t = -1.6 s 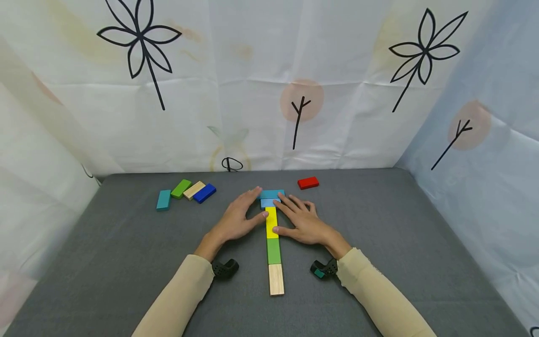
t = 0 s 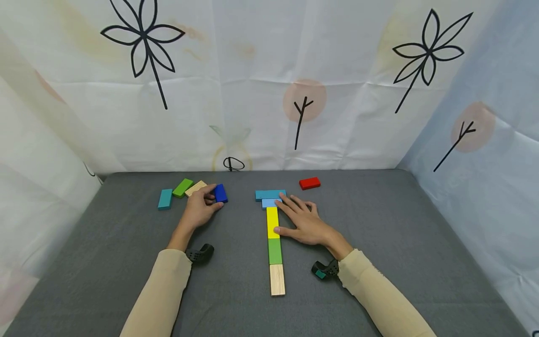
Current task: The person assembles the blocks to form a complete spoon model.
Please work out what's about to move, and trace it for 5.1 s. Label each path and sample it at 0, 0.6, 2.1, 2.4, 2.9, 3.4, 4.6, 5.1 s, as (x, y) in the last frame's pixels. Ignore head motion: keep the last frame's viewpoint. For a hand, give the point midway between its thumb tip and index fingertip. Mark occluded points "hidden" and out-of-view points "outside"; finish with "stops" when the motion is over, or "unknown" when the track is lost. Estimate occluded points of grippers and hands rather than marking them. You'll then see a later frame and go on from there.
dark blue block: (221, 193) (241, 185) (256, 182) stops
left hand: (216, 194) (237, 185) (252, 183) (252, 183) (252, 182) (260, 191) unknown

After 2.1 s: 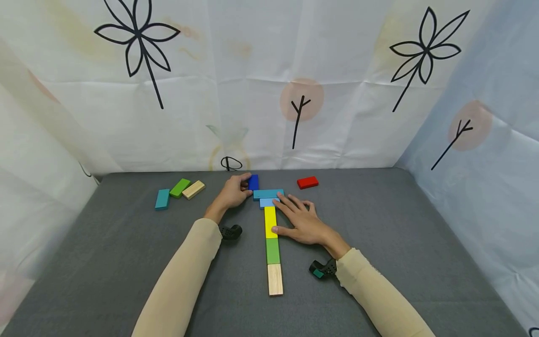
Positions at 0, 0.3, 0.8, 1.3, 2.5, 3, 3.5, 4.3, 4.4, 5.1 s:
red block: (307, 182) (307, 182) (307, 182) (307, 182) (307, 182) (307, 182) (308, 182) (284, 181) stops
left hand: (250, 183) (250, 183) (249, 182) (258, 190) unknown

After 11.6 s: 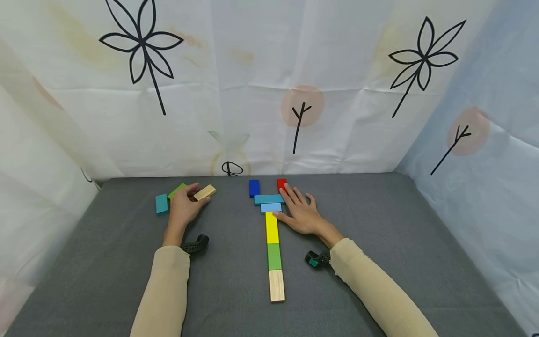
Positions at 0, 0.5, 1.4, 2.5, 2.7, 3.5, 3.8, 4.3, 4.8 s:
short natural wood block: (205, 193) (204, 193) (224, 189) (269, 188) stops
left hand: (200, 191) (201, 196) (218, 193) (263, 189) (264, 189) (264, 191) (262, 190) (227, 188) (185, 185)

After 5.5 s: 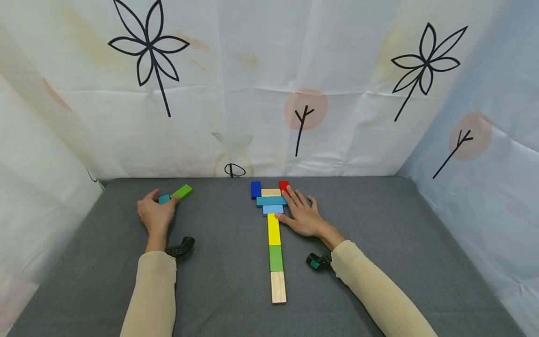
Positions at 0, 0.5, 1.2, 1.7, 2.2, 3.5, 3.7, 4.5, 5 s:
short teal block: (164, 198) (175, 194) (174, 193) (184, 182) (228, 183) (272, 184) stops
short green block: (182, 193) (191, 189) stops
left hand: (162, 193) (172, 193) (169, 196) (177, 185) (222, 184) (265, 182) (265, 183) (254, 185) (254, 188)

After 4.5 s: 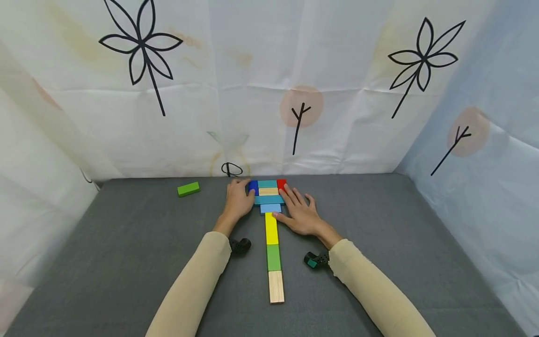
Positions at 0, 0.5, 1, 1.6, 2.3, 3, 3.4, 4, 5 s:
short green block: (189, 188) (189, 188) (189, 188) (189, 188) (189, 188) (189, 188) (190, 188) (196, 188) (265, 173)
left hand: (251, 184) (251, 187) (251, 188) (251, 189) (240, 184) (188, 183) (184, 187) (189, 187) (260, 172)

